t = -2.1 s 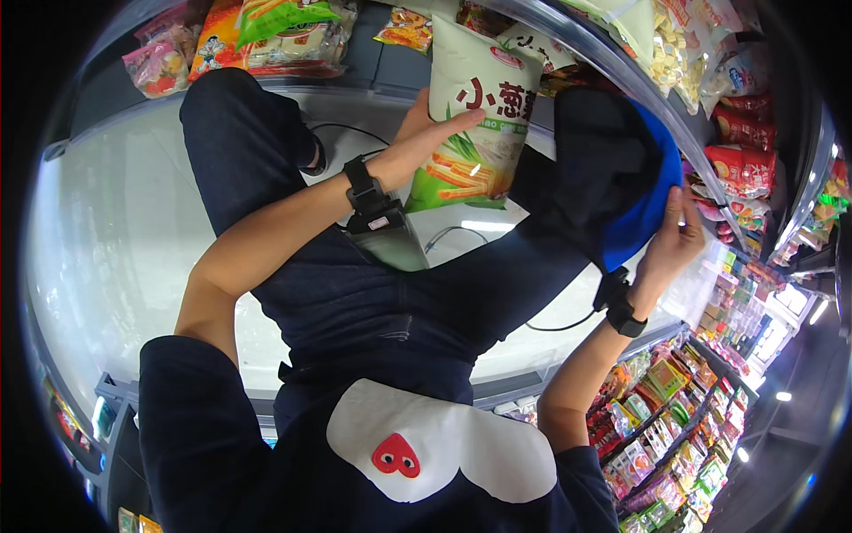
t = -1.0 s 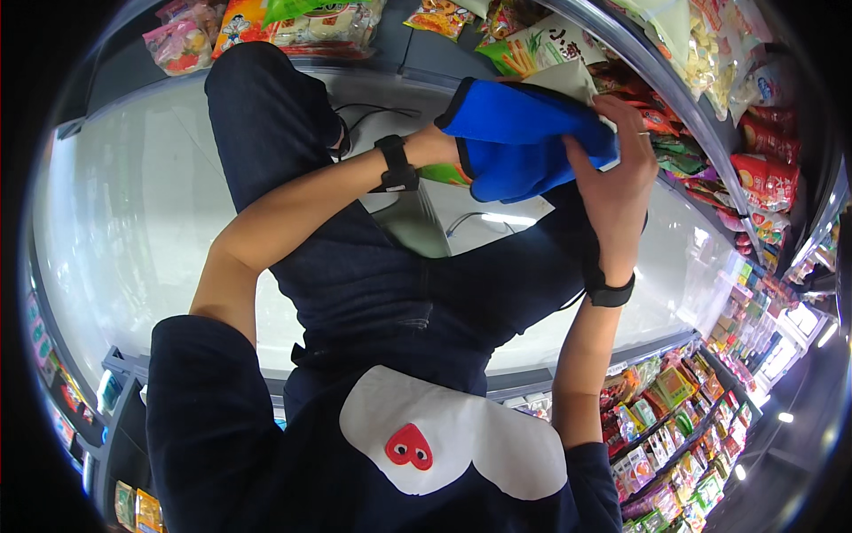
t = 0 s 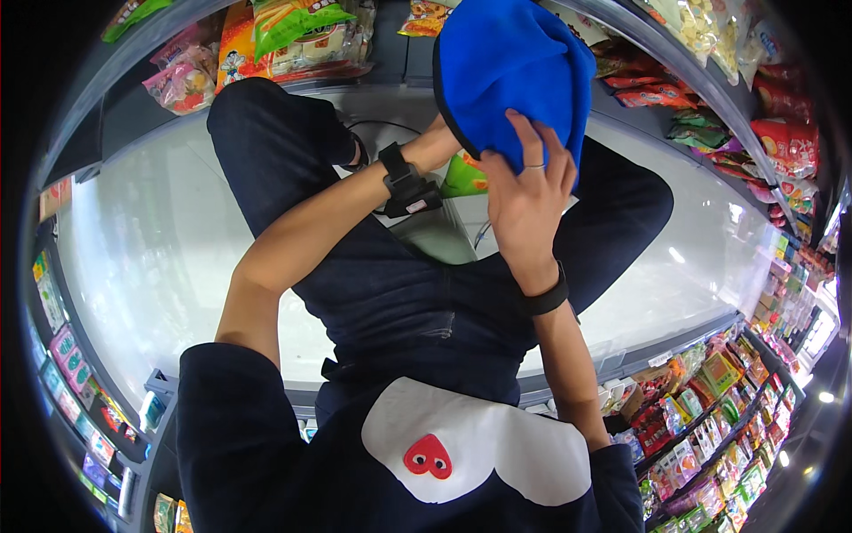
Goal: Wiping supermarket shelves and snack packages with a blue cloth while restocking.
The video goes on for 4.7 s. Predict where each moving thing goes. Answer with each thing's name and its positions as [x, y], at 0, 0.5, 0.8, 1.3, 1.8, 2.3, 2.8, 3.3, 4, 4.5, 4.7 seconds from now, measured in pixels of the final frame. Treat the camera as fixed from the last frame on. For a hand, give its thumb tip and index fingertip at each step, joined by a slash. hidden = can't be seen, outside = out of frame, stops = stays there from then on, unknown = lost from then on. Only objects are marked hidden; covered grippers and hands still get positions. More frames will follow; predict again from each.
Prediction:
blue cloth with dark backing: [513, 77] [493, 133] [475, 133] [494, 140] [524, 149] [526, 180] [479, 180] [497, 166] [518, 133] [487, 210] [489, 189]
pale green scallion snack bag: [466, 173] [503, 48] [444, 44] [462, 80] [487, 80] [533, 96] [492, 90] [493, 82] [467, 94] [454, 123] [451, 113]
left hand: [499, 116]/[502, 104] [477, 118]/[485, 104] [475, 125]/[468, 100] [490, 151]/[463, 80] [470, 131]/[471, 55] [502, 101]/[484, 37] [460, 102]/[447, 41] [470, 91]/[460, 63] [465, 130]/[472, 30] [409, 98]/[448, 92] [413, 105]/[458, 106]
right hand: [492, 169]/[497, 156] [462, 137]/[519, 91] [464, 118]/[543, 75] [541, 105]/[567, 90] [599, 84]/[541, 73] [576, 137]/[546, 120] [535, 171]/[508, 177] [566, 106]/[526, 97] [568, 78]/[533, 71] [525, 136]/[497, 138] [536, 143]/[513, 143]

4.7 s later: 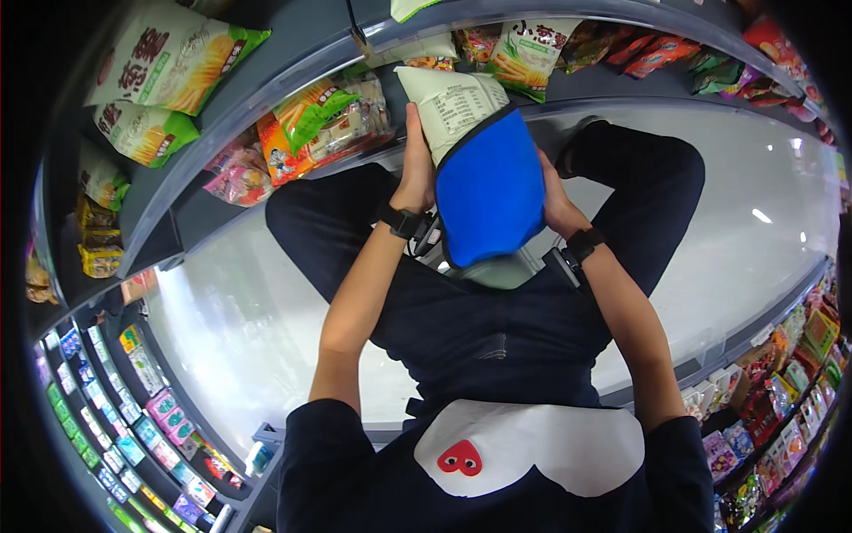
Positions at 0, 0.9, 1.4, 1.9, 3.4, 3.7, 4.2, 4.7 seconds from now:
blue cloth with dark backing: [490, 189] [407, 157] [434, 159] [464, 151] [459, 137] [447, 126] [514, 66] hidden
pale green scallion snack bag: [453, 113] [344, 99] [318, 132] [304, 114] [298, 179] stops
pale green scallion snack bag: hidden [324, 37] [324, 37] [324, 37] [348, 30] [357, 99] [230, 255] [363, 187]
left hand: [415, 105]/[460, 106] [319, 122]/[345, 112] [283, 131]/[288, 137] [293, 94]/[276, 112] [365, 74]/[363, 38] [397, 132]/[399, 94] [373, 156]/[296, 115] [489, 152]/[388, 88]
right hand: [537, 143]/[514, 144] [463, 132]/[472, 131] [459, 156]/[472, 153] [447, 184]/[467, 183] [434, 171]/[459, 172] [445, 142]/[465, 139] [499, 55]/[510, 56] [501, 70]/[498, 61]

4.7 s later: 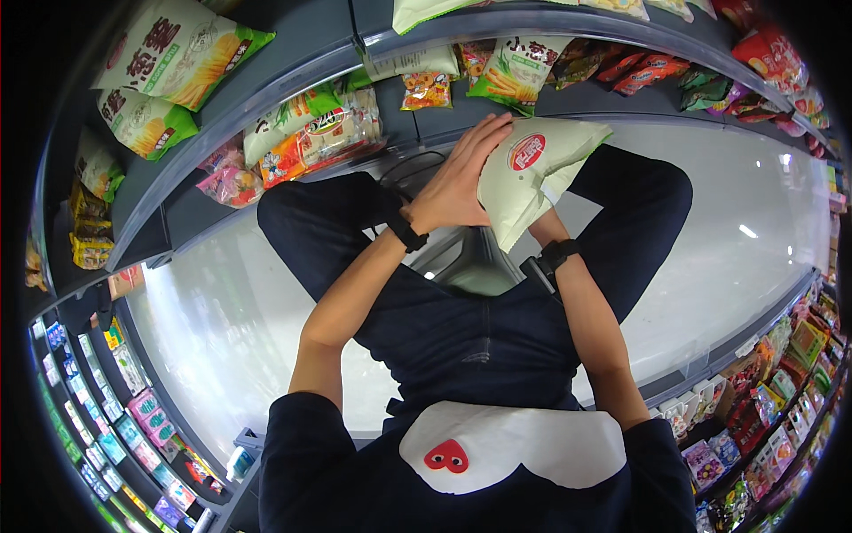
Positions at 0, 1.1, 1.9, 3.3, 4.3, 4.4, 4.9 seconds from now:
blue cloth with dark backing: hidden [474, 163] [538, 191] [515, 180] [513, 177] [503, 187] [480, 168]
pale green scallion snack bag: [519, 69] [519, 69] [502, 131] [503, 128] [431, 158] [429, 158] [409, 145]
left hand: [515, 212]/[514, 128] [517, 78]/[479, 38] [494, 170]/[456, 110] [487, 158]/[476, 111] [497, 185]/[494, 146] [495, 186]/[495, 150] [473, 170]/[470, 131]
right hand: [522, 170]/[516, 162] [496, 159]/[489, 172] [561, 172]/[566, 152] [562, 168]/[600, 158] [559, 89]/[579, 40] [551, 107]/[565, 61] [543, 193]/[543, 118]

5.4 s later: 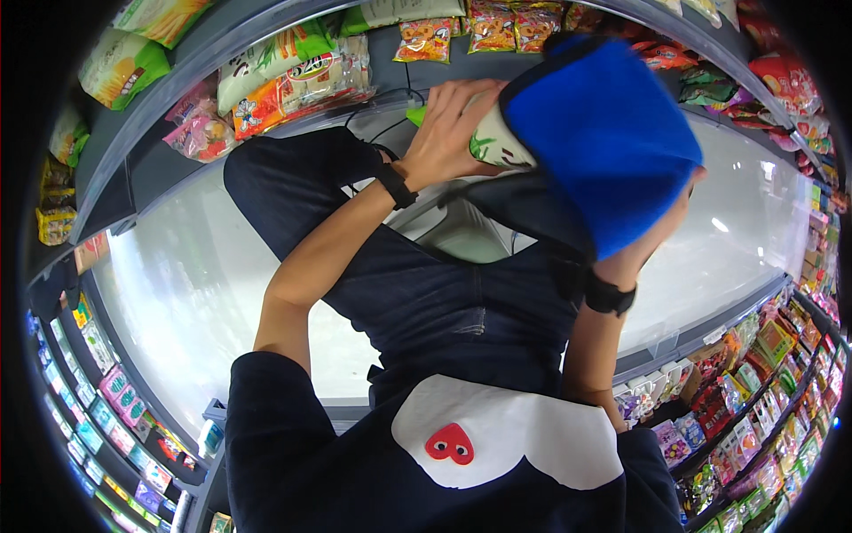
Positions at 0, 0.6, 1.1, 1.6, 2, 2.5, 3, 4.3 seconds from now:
blue cloth with dark backing: [599, 144] [536, 98] [584, 129] [585, 133] [504, 125] [564, 133] [510, 174] [505, 178]
pale green scallion snack bag: [495, 137] [472, 42] [494, 117] [514, 126] [450, 197] [493, 131] [476, 93] [462, 78]
left hand: [498, 154]/[501, 86] [493, 134]/[482, 80] [487, 121]/[474, 71] [507, 112]/[520, 100] [489, 132]/[500, 115] [473, 106]/[499, 124] [442, 73]/[479, 88] [455, 121]/[447, 100]
right hand: [698, 169]/[656, 147] [580, 120]/[610, 95] [605, 141]/[601, 122] [596, 143]/[613, 133] [513, 144]/[527, 97] [589, 125]/[607, 108] [539, 174]/[552, 143] [545, 155]/[539, 138]

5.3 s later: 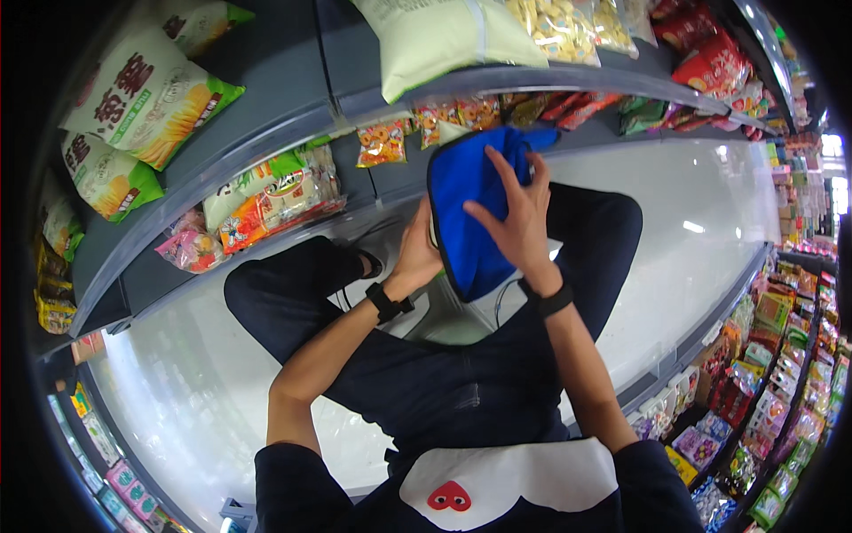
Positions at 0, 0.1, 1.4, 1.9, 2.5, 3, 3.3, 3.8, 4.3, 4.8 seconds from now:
blue cloth with dark backing: [477, 207] [483, 195] [401, 254] [416, 248] [425, 234] [430, 228] [426, 233] [434, 229] [468, 205] [607, 257]
pale green scallion snack bag: [437, 220] [439, 219] [394, 122] [374, 129] [492, 97] [477, 112] stops
large pale green snack bag: [446, 37] [446, 37] [446, 37] [446, 37] [446, 37] [446, 37] [446, 37] outside [351, 207] [420, 230]
left hand: [466, 241]/[443, 188] [471, 246]/[438, 178] [375, 161]/[385, 119] [375, 164]/[369, 112] [483, 132]/[497, 84] [497, 156]/[512, 125] [519, 86]/[523, 36] [437, 44]/outside [257, 335]/[286, 261] [328, 271]/[371, 239]
right hand: [473, 205]/[495, 153] [487, 179]/[507, 139] [401, 246]/[409, 235] [417, 234]/[422, 228] [415, 228]/[422, 222] [414, 223]/[422, 218] [418, 225]/[425, 219] [428, 216]/[435, 211] [504, 188]/[501, 179] [690, 289]/[675, 223]

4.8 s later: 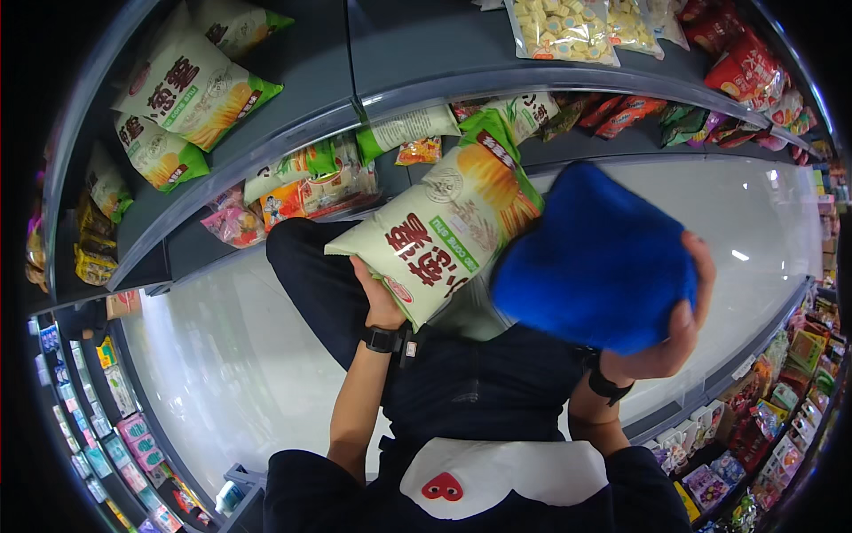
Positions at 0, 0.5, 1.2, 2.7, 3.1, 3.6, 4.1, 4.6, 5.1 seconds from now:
blue cloth with dark backing: [596, 260] [493, 244] [499, 245] [541, 213] [511, 209] [440, 234] [515, 206] [493, 222] [493, 214]
large pale green snack bag: [442, 227] [440, 238] [447, 245] [471, 253] [447, 236] [420, 215] [428, 228] [362, 83] [428, 19]
left hand: [349, 254]/[395, 230] [377, 250]/[418, 228] [391, 265]/[432, 237] [422, 269]/[442, 245] [395, 241]/[432, 227] [378, 235]/[417, 220] [389, 263]/[413, 238] [313, 154]/[343, 121] [209, 85]/[166, 100]
right hand: [684, 302]/[678, 230] [539, 258]/[539, 215] [510, 264]/[514, 220] [580, 204]/[588, 176] [547, 205]/[556, 187] [440, 282]/[450, 258] [529, 219]/[541, 211] [509, 208]/[513, 202] [508, 204]/[513, 198]

